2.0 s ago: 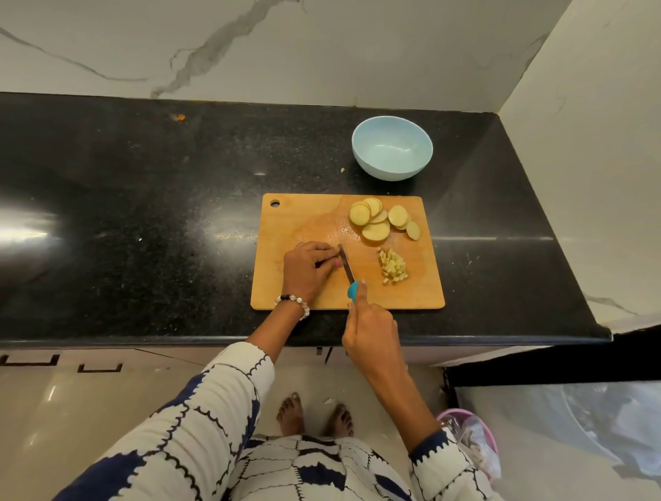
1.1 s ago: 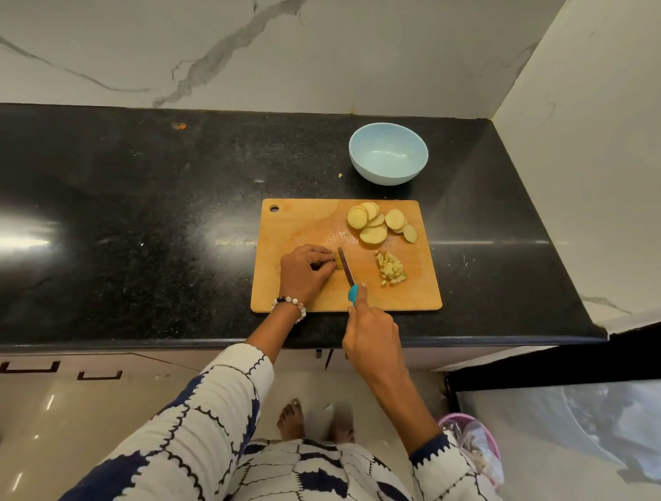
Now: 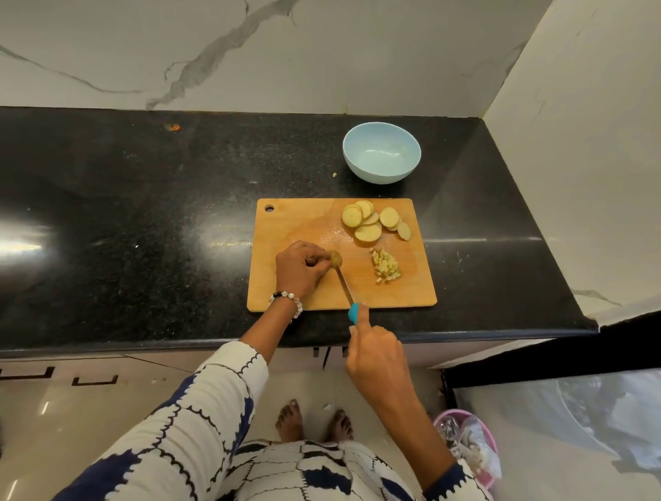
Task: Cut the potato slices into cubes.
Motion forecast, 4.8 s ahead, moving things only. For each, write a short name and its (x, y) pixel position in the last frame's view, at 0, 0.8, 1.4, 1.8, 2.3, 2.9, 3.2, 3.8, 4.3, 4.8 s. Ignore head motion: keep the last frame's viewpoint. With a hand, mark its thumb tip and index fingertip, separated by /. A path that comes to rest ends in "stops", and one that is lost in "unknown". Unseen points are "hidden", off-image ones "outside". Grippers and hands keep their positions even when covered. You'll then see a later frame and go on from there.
small knife with blue handle: (353, 305) (359, 285) (350, 280) (351, 299) (358, 294) (348, 286) (346, 283) (351, 291) (369, 287) (345, 285)
right hand: (352, 327)/(365, 293) (357, 304)/(368, 278) (348, 298)/(360, 270) (345, 348)/(360, 309) (353, 340)/(367, 305) (347, 304)/(362, 275) (347, 306)/(360, 270) (347, 341)/(362, 302) (365, 303)/(384, 279) (343, 302)/(358, 275)

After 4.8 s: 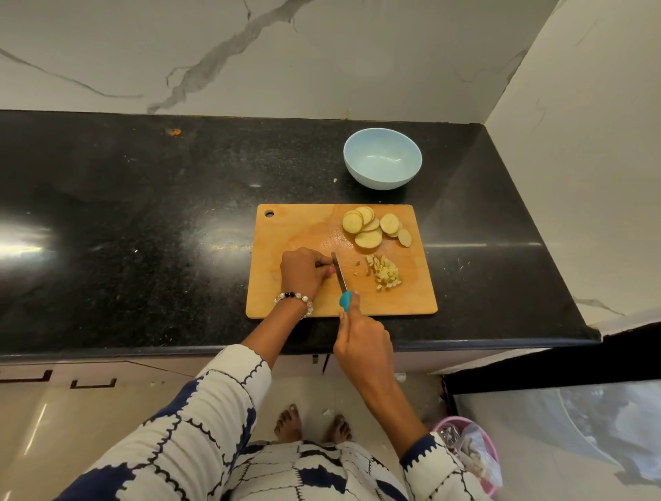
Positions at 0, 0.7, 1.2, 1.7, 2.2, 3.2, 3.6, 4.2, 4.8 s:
small knife with blue handle: (345, 292) (346, 307) (345, 291) (344, 298) (340, 292) (335, 305) (361, 299) (370, 300) (388, 298)
left hand: (333, 266)/(330, 259) (334, 266)/(331, 261) (331, 268)/(328, 259) (329, 267)/(324, 259) (329, 266)/(325, 259) (308, 257)/(312, 254) (312, 255)/(314, 254) (313, 257)/(317, 253) (347, 267)/(378, 258)
right hand: (343, 310)/(358, 283) (339, 354)/(354, 317) (344, 309)/(359, 282) (343, 316)/(356, 289) (338, 315)/(353, 280) (332, 329)/(345, 299) (354, 321)/(374, 297) (363, 319)/(386, 294) (391, 327)/(398, 299)

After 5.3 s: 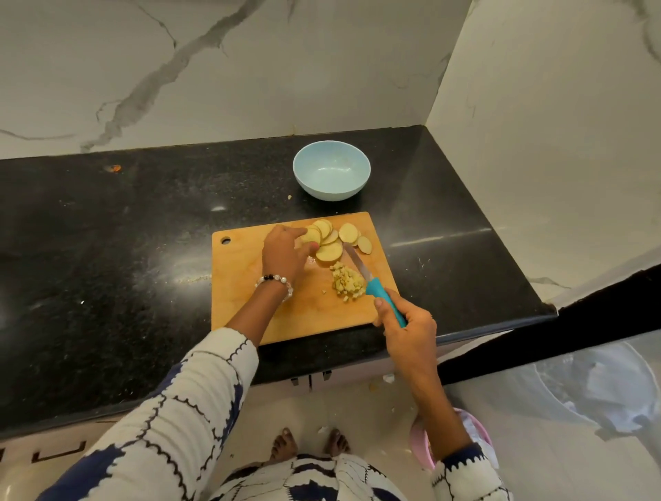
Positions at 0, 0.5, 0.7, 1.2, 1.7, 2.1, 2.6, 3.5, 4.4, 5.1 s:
small knife with blue handle: (372, 283) (366, 270) (364, 269) (359, 271) (319, 308) (314, 312) (315, 321) (309, 313) (303, 306) (304, 306)
round potato slice: (310, 238) (310, 236) (306, 238) (298, 243) (295, 286) stops
left hand: (314, 242)/(303, 228) (324, 245)/(309, 222) (321, 248)/(305, 222) (316, 254)/(299, 227) (307, 300)/(293, 265) (305, 295)/(295, 268) (304, 295)/(294, 270) (303, 294)/(292, 268) (299, 297)/(289, 272) (295, 295)/(287, 274)
right hand: (378, 300)/(387, 283) (374, 283)/(376, 272) (372, 283)/(375, 271) (366, 287)/(372, 269) (317, 322)/(326, 295) (313, 324)/(324, 295) (315, 358)/(326, 316) (312, 337)/(321, 298) (306, 329)/(316, 289) (305, 325)/(315, 288)

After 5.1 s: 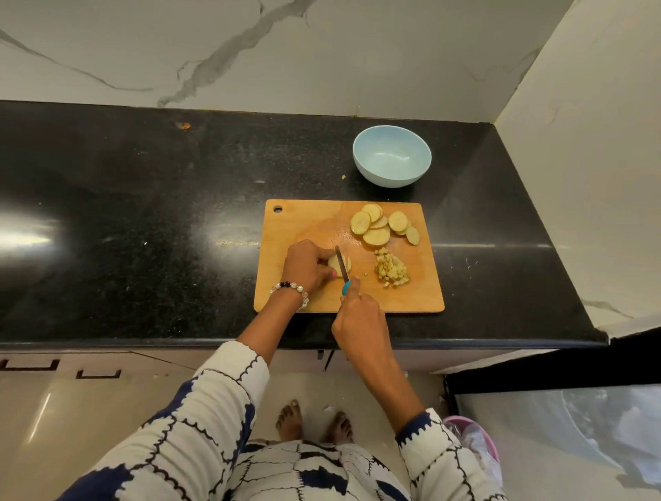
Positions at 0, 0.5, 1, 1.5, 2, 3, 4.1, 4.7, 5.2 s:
small knife with blue handle: (347, 283) (348, 310) (345, 284) (344, 296) (345, 284) (364, 301) (364, 289) (356, 286) (366, 300)
left hand: (338, 272)/(333, 251) (338, 272)/(331, 250) (333, 270)/(328, 251) (333, 269)/(328, 251) (328, 266)/(325, 251) (328, 261)/(323, 250) (347, 266)/(342, 241) stops
right hand: (346, 301)/(360, 268) (346, 335)/(360, 295) (343, 299)/(359, 267) (340, 324)/(356, 281) (343, 300)/(358, 268) (362, 315)/(377, 284) (360, 300)/(373, 276) (353, 309)/(369, 273) (361, 327)/(380, 294)

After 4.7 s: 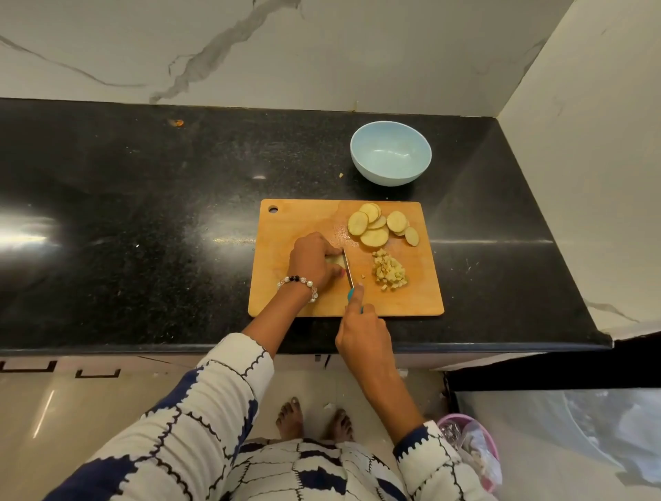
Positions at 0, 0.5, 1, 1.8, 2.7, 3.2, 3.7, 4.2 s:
small knife with blue handle: (352, 289) (363, 304) (369, 297) (346, 288) (370, 299) (345, 290) (342, 304) (345, 308)
right hand: (350, 313)/(366, 276) (357, 331)/(377, 298) (365, 316)/(384, 286) (343, 312)/(360, 275) (366, 319)/(387, 290) (342, 304)/(360, 276) (338, 337)/(354, 297) (344, 363)/(356, 319)

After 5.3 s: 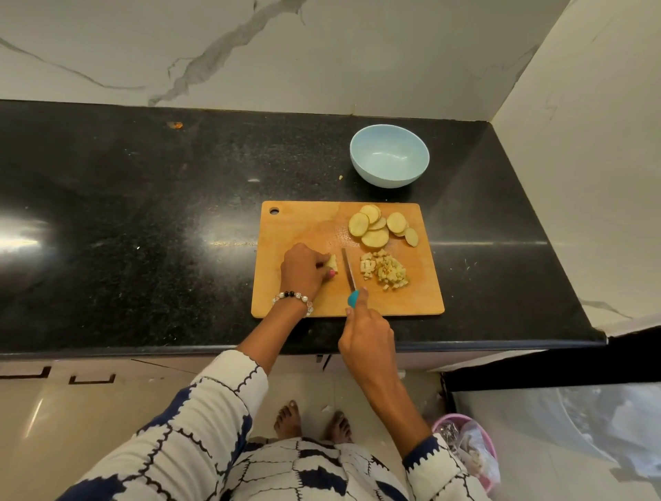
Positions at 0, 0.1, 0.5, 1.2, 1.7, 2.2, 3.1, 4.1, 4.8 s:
small knife with blue handle: (353, 291) (343, 291) (340, 286) (354, 305) (364, 300) (341, 294) (348, 303) (367, 296) (401, 275)
left hand: (334, 268)/(325, 253) (332, 268)/(325, 256) (332, 263)/(325, 256) (333, 265)/(325, 256) (335, 269)/(325, 255) (329, 266)/(323, 257) (329, 267)/(323, 258) (320, 257)/(316, 251) (371, 223)/(351, 209)
right hand: (350, 307)/(367, 280) (340, 304)/(356, 276) (339, 308)/(354, 271) (344, 352)/(362, 311) (360, 317)/(379, 289) (339, 306)/(354, 277) (344, 320)/(363, 289) (362, 315)/(382, 288) (397, 286)/(408, 269)

